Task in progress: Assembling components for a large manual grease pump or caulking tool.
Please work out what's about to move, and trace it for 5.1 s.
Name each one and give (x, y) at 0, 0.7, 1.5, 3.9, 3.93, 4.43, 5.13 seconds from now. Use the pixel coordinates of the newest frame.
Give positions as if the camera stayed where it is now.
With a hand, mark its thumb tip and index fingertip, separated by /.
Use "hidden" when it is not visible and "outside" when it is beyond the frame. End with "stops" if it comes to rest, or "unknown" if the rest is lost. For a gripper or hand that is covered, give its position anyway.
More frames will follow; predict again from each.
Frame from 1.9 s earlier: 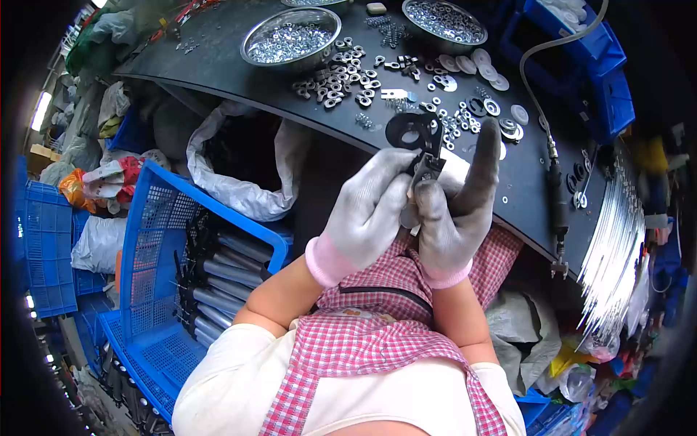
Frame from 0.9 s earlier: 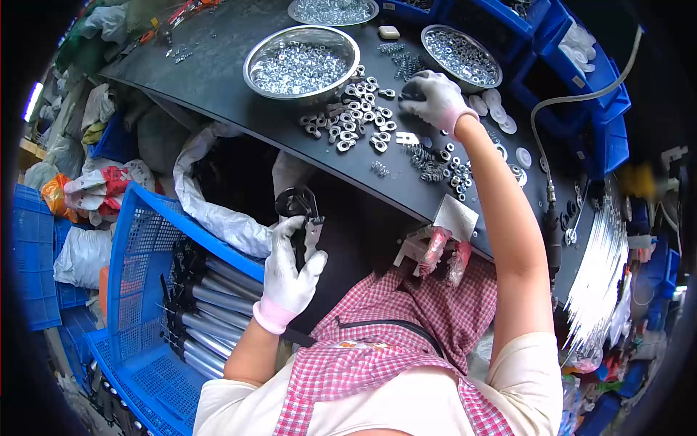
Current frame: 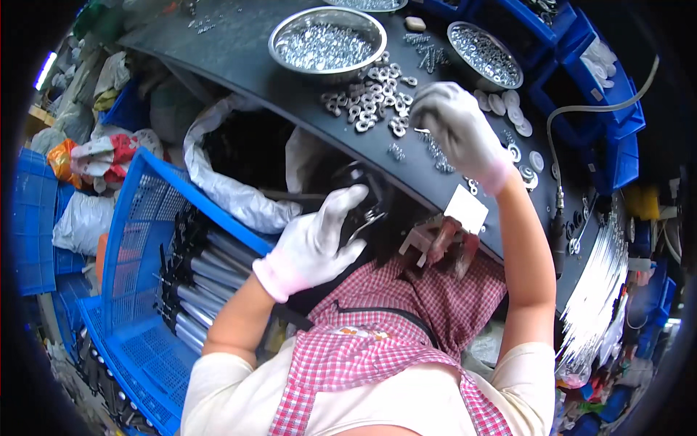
black caulking gun frame with handle: (363, 202) (444, 252) (494, 240) (480, 311) (477, 306) (483, 326) (479, 309)
long steel rod: hidden hidden hidden (569, 296) (569, 297) (538, 293) (531, 301)
left hand: (356, 246)/(357, 188) (430, 265)/(473, 234) (451, 265)/(491, 246) (406, 357)/(470, 278) (404, 361)/(469, 281) (395, 358)/(502, 291) (440, 308)/(481, 275)
right hand: (423, 127)/(422, 121) (460, 232)/(458, 214) (487, 251)/(528, 219) (586, 306)/(587, 289) (584, 305)/(582, 289) (570, 305)/(566, 290) (555, 306)/(551, 299)

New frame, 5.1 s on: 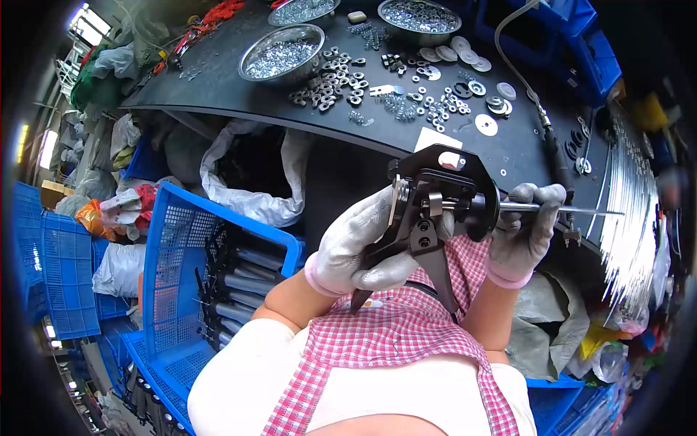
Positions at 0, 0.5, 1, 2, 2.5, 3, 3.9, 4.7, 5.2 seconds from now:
black caulking gun frame with handle: (436, 207) (431, 205) (420, 200) (427, 186) (429, 190) (432, 205) (414, 201) (414, 217) (411, 229)
long steel rod: (523, 207) (512, 227) (503, 203) (536, 195) (506, 200) (512, 209) (487, 214) (473, 233) (484, 242)
left hand: (372, 200)/(434, 179) (362, 197)/(426, 175) (361, 196)/(420, 172) (377, 184)/(430, 168) (373, 190)/(432, 165) (371, 195)/(437, 170) (367, 184)/(420, 176) (376, 206)/(429, 197) (376, 221)/(423, 218)
right hand: (554, 205)/(547, 198) (547, 229)/(535, 219) (534, 201)/(506, 224) (444, 179)/(461, 106) (514, 205)/(503, 189) (522, 208)/(515, 193) (504, 226)/(488, 214) (473, 246)/(461, 222) (497, 253)/(475, 229)

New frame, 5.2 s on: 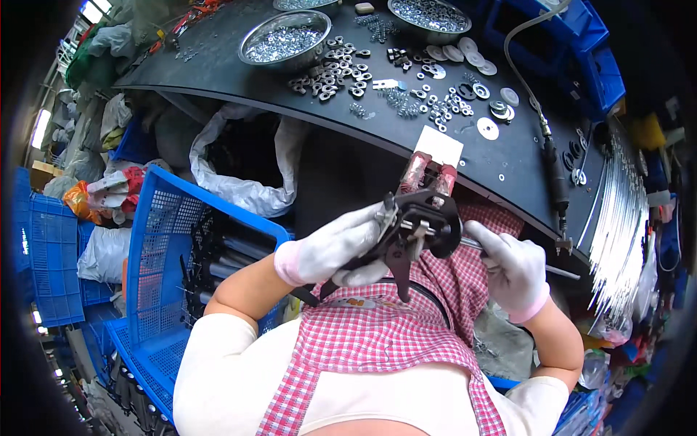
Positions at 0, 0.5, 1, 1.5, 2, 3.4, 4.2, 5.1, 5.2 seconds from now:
black caulking gun frame with handle: (412, 231) (407, 263) (394, 258) (412, 268) (409, 250) (619, 270) (497, 249) (402, 220) (413, 202)
long steel rod: (479, 246) (463, 271) (440, 272) (388, 251) (317, 225) (506, 215) (431, 239) (420, 185) (428, 173)
left hand: (378, 222)/(423, 220) (378, 258)/(416, 249) (372, 249)/(401, 258) (400, 260)/(421, 266) (391, 242)/(417, 250) (313, 198)/(339, 184) (334, 171)/(357, 156) (424, 207)/(423, 177) (429, 206)/(427, 176)
right hand: (492, 258)/(472, 233) (465, 286)/(456, 254) (447, 289)/(431, 256) (434, 283)/(420, 270) (460, 267)/(453, 253) (666, 262)/(650, 276) (532, 187)/(545, 193) (530, 310)/(529, 310) (518, 329)/(518, 329)

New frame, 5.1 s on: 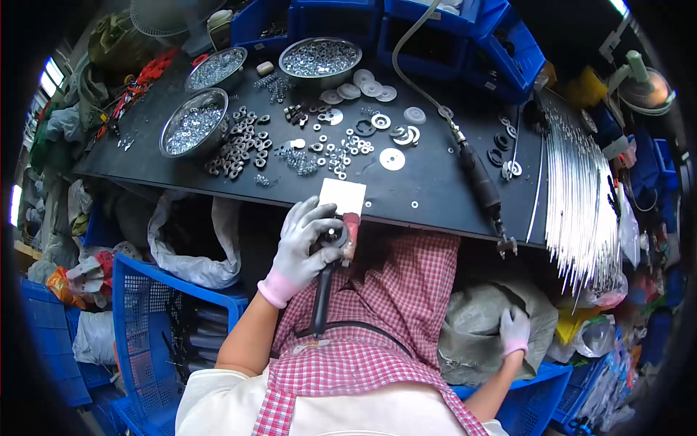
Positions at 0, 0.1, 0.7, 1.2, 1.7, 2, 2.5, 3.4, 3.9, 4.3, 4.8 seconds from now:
black caulking gun frame with handle: (327, 267) (334, 249) (337, 251) (337, 251) (337, 251) (337, 251) (337, 251) (328, 264) (336, 277) (338, 281) (341, 282)
long steel rod: (332, 233) (339, 221) stops
black cup-shaped cap: hidden hidden hidden (526, 218) (403, 88) (402, 87) (430, 97) (366, 257) (345, 228) (345, 235) (355, 230)
small metal ring: hidden hidden hidden hidden hidden hidden (286, 56) (344, 230) hidden hidden hidden
left hand: (347, 251)/(342, 223) (352, 249)/(346, 221) (279, 76)/(278, 68) (270, 85)/(269, 78) (277, 79)/(279, 72) (276, 76)/(278, 73) (285, 68)/(287, 62) (345, 241)/(337, 202) (357, 263)/(331, 186) (358, 251)/(343, 207) (372, 254)/(349, 203)
right hand: (508, 318)/(508, 318) (509, 337)/(510, 336) (520, 328)/(520, 324) (508, 206)/(508, 192) (409, 85)/(412, 81) (406, 86)/(412, 81) (418, 91)/(421, 77) (364, 242)/(349, 232) (354, 212)/(356, 205) (507, 124)/(509, 125) (510, 102)/(514, 97)

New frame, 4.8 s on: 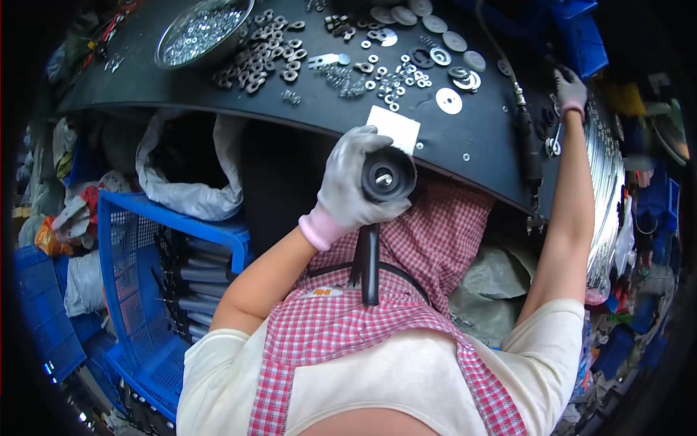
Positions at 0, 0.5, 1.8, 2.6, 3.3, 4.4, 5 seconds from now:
black caulking gun frame with handle: (371, 240) (371, 242) (372, 240) (377, 249) (383, 247) (390, 233) (386, 219)
black cup-shaped cap: (388, 175) (370, 176) (381, 176) (366, 175) (364, 178) (368, 179) (376, 176)
black pneumatic driver with hose: (530, 150) (530, 150) (526, 140) (508, 187) (401, 149) (506, 163) (550, 150)
left hand: (403, 205)/(383, 143) (405, 203)/(383, 141) (403, 204)/(380, 142) (406, 204)/(385, 142) (405, 203)/(385, 140) (412, 193)/(380, 138) (335, 182)/(335, 164)
right hand: (549, 70)/(553, 65) (409, 200)/(395, 185) (517, 149)/(543, 139) (565, 193)/(553, 157) (479, 128)/(465, 67) (582, 149)/(549, 64) (538, 149)/(555, 142)

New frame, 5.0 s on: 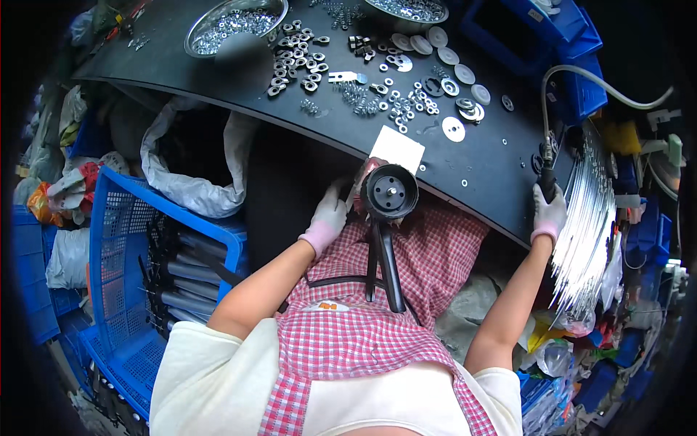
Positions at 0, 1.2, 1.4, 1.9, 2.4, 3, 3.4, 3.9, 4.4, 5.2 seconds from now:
long steel rod: (391, 192) (386, 172) (396, 175) (400, 181) (400, 181) (400, 181) (400, 181) (400, 181) (400, 181) hidden
black pneumatic driver with hose: (548, 185) (533, 191) stops
small silver nut: hidden hidden hidden (401, 120) (402, 177) (409, 177) (404, 179) (404, 179) (404, 179) hidden
large metal washer: hidden hidden hidden hidden hidden hidden (467, 106) (468, 104) (433, 127) (403, 195)
left hand: (338, 197)/(340, 180) (347, 219)/(352, 205) (360, 207)/(364, 199) (373, 201)/(376, 167) (400, 191)/(399, 172) (405, 204)/(397, 174) (384, 166)/(363, 136) (386, 147)/(361, 111) (408, 190)/(390, 127) (403, 198)/(404, 184)
right hand: (537, 185)/(553, 180) (352, 217)/(353, 235) (356, 215)/(356, 231) (407, 119)/(417, 116) (414, 188)/(417, 175) (412, 190)/(411, 156) (493, 125)/(494, 114) (463, 101)/(463, 94) (455, 114)/(443, 116) (485, 102)/(483, 94)

